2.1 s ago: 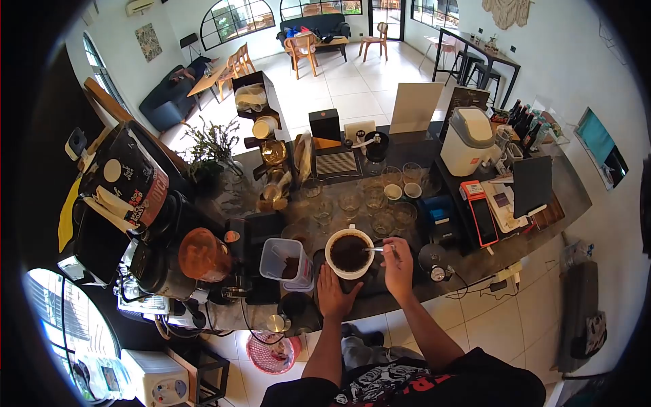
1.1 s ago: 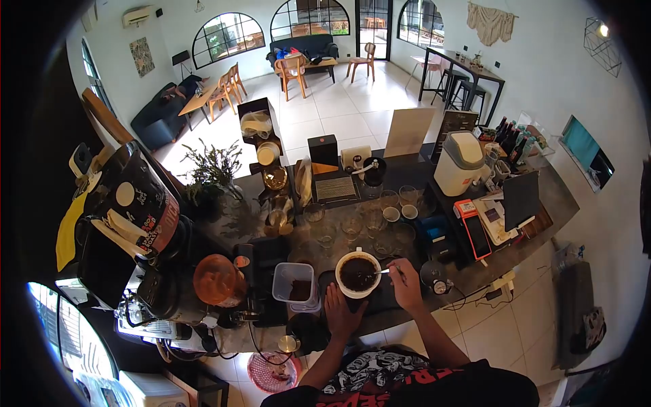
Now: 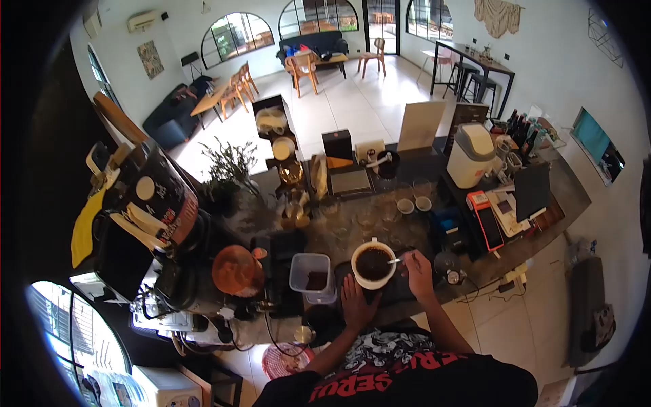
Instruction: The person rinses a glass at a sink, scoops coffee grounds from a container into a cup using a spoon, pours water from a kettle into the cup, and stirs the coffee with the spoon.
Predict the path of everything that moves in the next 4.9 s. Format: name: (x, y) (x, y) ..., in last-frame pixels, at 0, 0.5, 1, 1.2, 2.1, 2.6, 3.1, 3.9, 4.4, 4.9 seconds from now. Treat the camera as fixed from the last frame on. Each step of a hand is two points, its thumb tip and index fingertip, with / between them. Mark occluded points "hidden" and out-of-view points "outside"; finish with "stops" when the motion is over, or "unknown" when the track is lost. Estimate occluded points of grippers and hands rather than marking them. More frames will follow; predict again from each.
right hand: (407, 255)/(402, 261) (403, 253)/(400, 259) (403, 257)/(402, 258) (404, 257)/(403, 258) (402, 261)/(402, 262) (397, 261)/(397, 262) (398, 262)/(396, 263) (403, 253)/(399, 255) (399, 247)/(394, 249) (401, 249)/(396, 251)

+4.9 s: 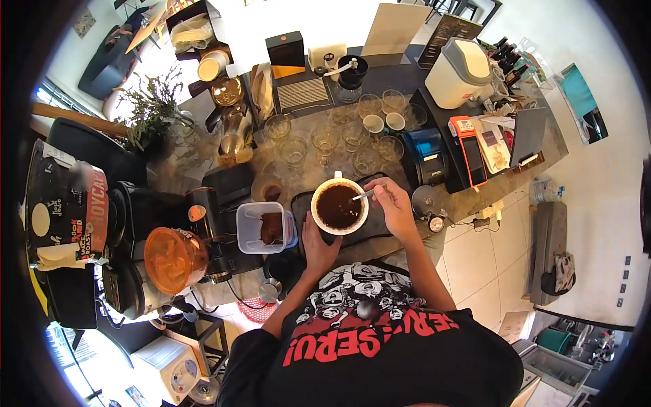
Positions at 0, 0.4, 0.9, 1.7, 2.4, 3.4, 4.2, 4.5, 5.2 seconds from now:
left hand: (339, 237)/(314, 211) (344, 238)/(320, 205) (345, 227)/(339, 207) (349, 226)/(341, 207) (347, 225)/(336, 203) stops
right hand: (375, 188)/(367, 190) (378, 186)/(367, 188) (376, 185)/(365, 189) (378, 185)/(368, 189) (379, 190)/(369, 194) (398, 189)/(386, 187) (377, 191)/(369, 193) (376, 192)/(371, 191) (384, 189)/(370, 190)

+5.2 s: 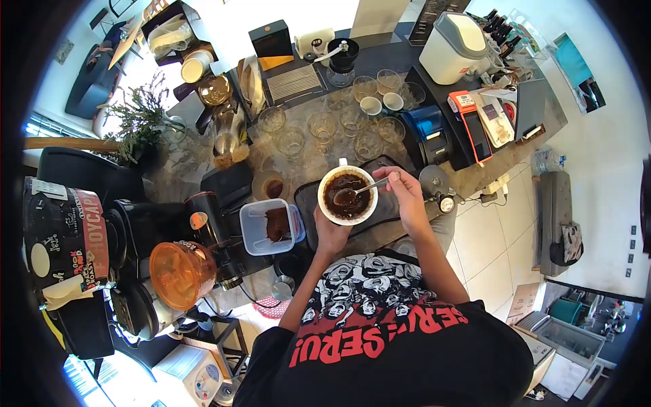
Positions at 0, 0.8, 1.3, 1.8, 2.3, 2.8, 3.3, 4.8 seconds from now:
right hand: (390, 173)/(376, 175) (386, 175)/(379, 184) (390, 173)/(378, 175) (391, 174)/(379, 174) (388, 178)/(383, 183) (382, 177)/(378, 177) (384, 179)/(384, 186) (384, 181)/(383, 189)

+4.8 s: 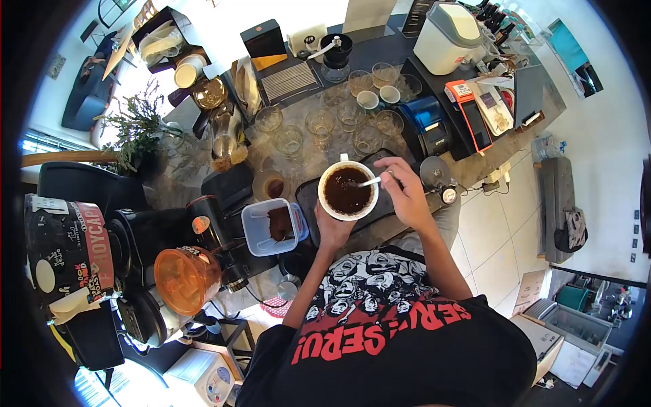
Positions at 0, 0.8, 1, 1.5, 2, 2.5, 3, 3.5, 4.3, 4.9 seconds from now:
left hand: (359, 207)/(339, 182) (359, 208)/(336, 183) (360, 208)/(337, 182) (359, 207)/(339, 183) (358, 207)/(339, 183) (362, 208)/(339, 185) (361, 208)/(339, 185) (362, 208)/(339, 185) (355, 206)/(338, 186) (358, 218)/(327, 189)
right hand: (385, 175)/(384, 183) (387, 173)/(381, 172) (387, 173)/(382, 173) (388, 173)/(381, 172) (393, 171)/(384, 169) (393, 172)/(384, 171) (390, 172)/(384, 174) (390, 174)/(383, 174) (390, 174)/(381, 175) (382, 186)/(380, 184)

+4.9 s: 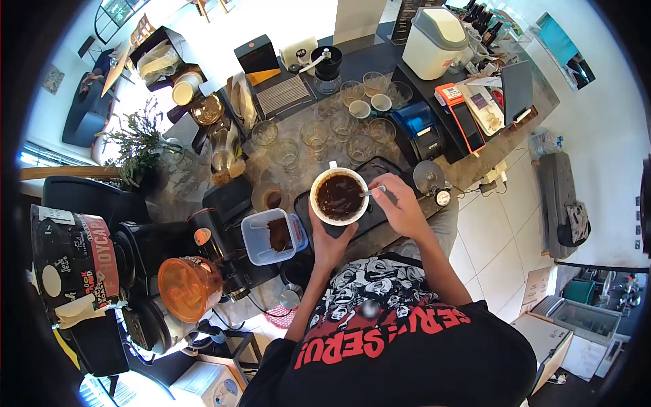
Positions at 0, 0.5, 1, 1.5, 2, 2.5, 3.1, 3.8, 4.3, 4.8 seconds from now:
metal spoon: (368, 192) (363, 190) (354, 204) (327, 207) (324, 208) (323, 204) (318, 201) stops
left hand: (355, 225)/(323, 198) (362, 269)/(363, 264) (361, 218)/(360, 202) (329, 212)/(326, 206) (326, 209)/(323, 207) (322, 205)/(318, 201) (315, 204)/(313, 199) (315, 205)/(310, 201) stops
right hand: (375, 192)/(374, 190) (373, 194)/(378, 191) (362, 218)/(366, 207) (492, 184)/(491, 174) (445, 197)/(434, 197) (446, 194)/(446, 191) (446, 174)/(446, 191) (467, 164)/(463, 186) (447, 142)/(466, 170) (436, 142)/(462, 164)

